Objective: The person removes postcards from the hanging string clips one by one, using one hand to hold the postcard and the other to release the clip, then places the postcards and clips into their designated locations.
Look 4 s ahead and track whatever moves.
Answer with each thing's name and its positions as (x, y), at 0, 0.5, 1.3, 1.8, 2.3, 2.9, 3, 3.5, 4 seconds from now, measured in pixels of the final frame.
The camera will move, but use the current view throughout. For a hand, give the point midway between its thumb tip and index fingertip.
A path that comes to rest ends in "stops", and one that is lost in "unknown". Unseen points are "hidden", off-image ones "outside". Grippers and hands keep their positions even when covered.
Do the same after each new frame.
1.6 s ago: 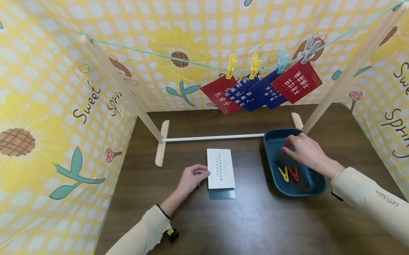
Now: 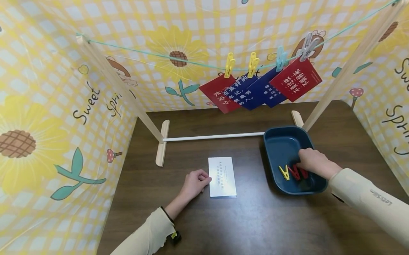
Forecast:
left hand: (203, 178) (204, 178) (205, 181) (206, 171) (207, 169) (205, 166) (206, 162) (206, 130) (206, 106)
right hand: (289, 166) (289, 161) (278, 153) (264, 136) (259, 135) (257, 131) (256, 124) (239, 83) (223, 58)

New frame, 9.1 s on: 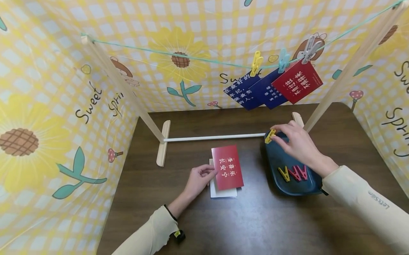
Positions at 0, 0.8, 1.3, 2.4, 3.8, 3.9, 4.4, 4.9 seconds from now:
red postcard: (228, 167) (226, 176) (224, 177) stops
yellow clothespin: (270, 136) (281, 157) (281, 159) (280, 163) stops
left hand: (211, 170) (209, 176) (206, 177) (205, 177) (199, 165) (200, 163) (210, 148) (225, 122)
right hand: (264, 135) (271, 153) (269, 153) (268, 153) (269, 149) (268, 147) (264, 128) (261, 95)

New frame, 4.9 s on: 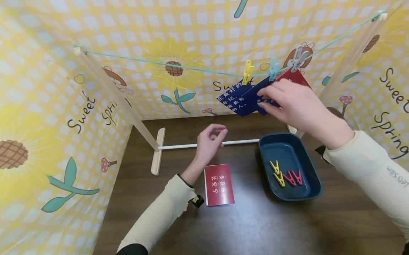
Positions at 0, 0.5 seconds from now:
left hand: (220, 129) (222, 114)
right hand: (253, 101) (250, 65)

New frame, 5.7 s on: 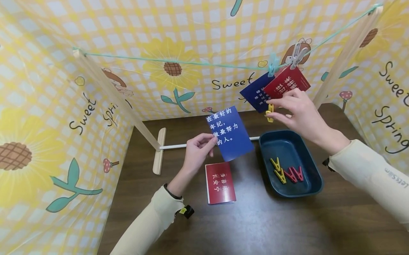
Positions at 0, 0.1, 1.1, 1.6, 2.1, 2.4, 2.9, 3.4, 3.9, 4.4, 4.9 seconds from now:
blue postcard with large text: (229, 133) (230, 137) (223, 164) (222, 173) (220, 181) stops
yellow clothespin: (270, 113) (271, 117) (280, 141) (282, 146) (283, 149) (283, 152) (282, 156) (282, 158) stops
left hand: (210, 139) (209, 141) (204, 163) (203, 171) (202, 178) (202, 179) (202, 180) (202, 180) (201, 181) (200, 181) (198, 181)
right hand: (261, 112) (261, 116) (269, 136) (271, 141) (272, 145) (271, 148) (273, 152) (271, 153) (273, 153) (273, 150) (270, 150)

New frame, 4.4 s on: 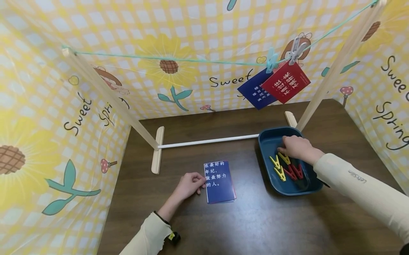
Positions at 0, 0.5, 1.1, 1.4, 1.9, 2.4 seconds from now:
left hand: (199, 180) (197, 180) (204, 170) (210, 164) (218, 145) (230, 119)
right hand: (272, 148) (270, 148) (272, 130) (274, 117) (272, 83) (268, 55)

